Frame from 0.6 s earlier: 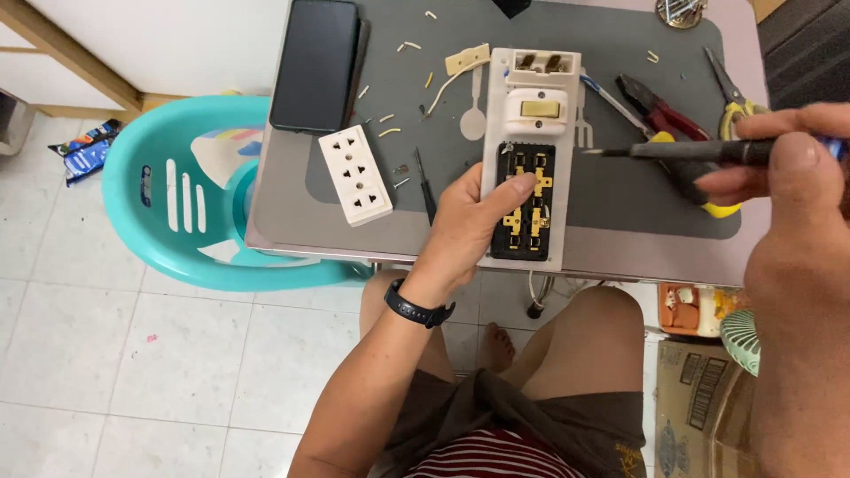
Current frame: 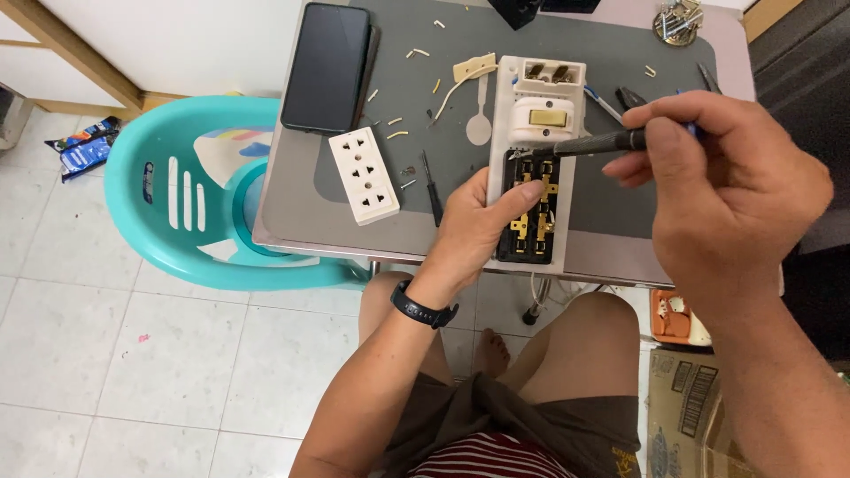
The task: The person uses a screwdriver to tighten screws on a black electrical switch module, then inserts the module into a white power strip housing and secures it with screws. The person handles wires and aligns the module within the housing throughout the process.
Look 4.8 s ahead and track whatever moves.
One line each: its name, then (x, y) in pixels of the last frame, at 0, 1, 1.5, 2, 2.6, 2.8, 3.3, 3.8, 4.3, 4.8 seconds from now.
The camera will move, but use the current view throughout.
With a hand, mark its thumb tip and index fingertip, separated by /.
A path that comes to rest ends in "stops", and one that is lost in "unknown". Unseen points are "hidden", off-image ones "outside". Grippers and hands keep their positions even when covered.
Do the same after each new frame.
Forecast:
black precision screwdriver with blue cap: (608, 142) (621, 134) (608, 156) (655, 162) (647, 169) (639, 152) (615, 144) (604, 145) (551, 144) (598, 138)
white power strip base with switch and black socket module: (535, 165) (538, 169) (538, 167) (552, 176) (540, 183) (542, 181) (539, 180) stops
left hand: (536, 186)/(534, 176) (545, 186)/(542, 181) (542, 184)/(537, 179) (567, 187)/(543, 199) (543, 190)/(491, 171) (544, 193)/(522, 149) (540, 192)/(516, 161) (540, 192)/(516, 163) (536, 191)/(507, 170) (532, 192)/(505, 155)
right hand: (663, 113)/(639, 125) (674, 107)/(651, 114) (659, 142)/(637, 137) (741, 160)/(728, 143) (638, 164)/(644, 130) (643, 134)/(647, 121) (637, 125)/(641, 111) (625, 125)/(630, 111) (556, 123)/(551, 123) (614, 111)/(615, 108)

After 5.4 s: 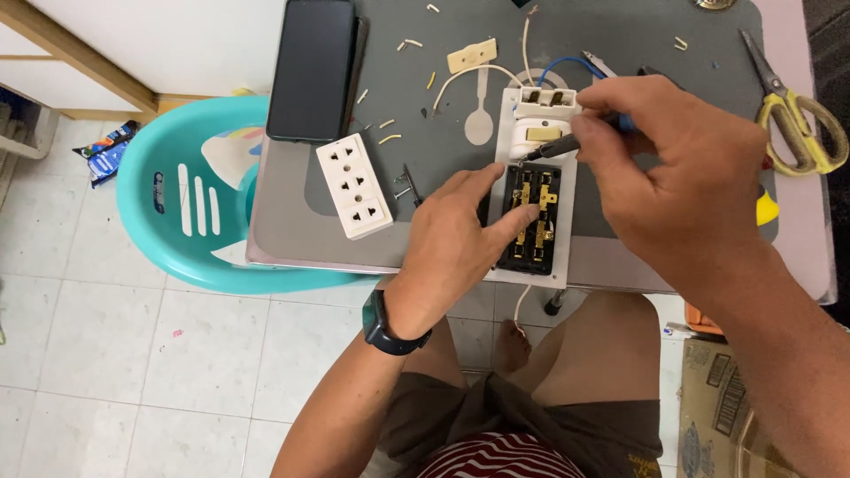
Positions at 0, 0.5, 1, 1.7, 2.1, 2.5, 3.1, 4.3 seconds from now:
black precision screwdriver with blue cap: (574, 141) (573, 147) (569, 150) (570, 149) (580, 146) (564, 153) hidden (517, 155)
left hand: (529, 210)/(500, 162) (531, 211)/(498, 156) (532, 210)/(507, 158) (530, 207)/(514, 161) (532, 207)/(513, 160) (530, 204)/(513, 160) (533, 212)/(517, 165) (529, 217)/(497, 164)
right hand: (582, 120)/(582, 103) (588, 121)/(589, 109) (579, 125)/(580, 111) (583, 120)/(581, 112) (598, 114)/(595, 111) (577, 127)/(574, 116) (532, 139)/(535, 122) (518, 123)/(495, 79)

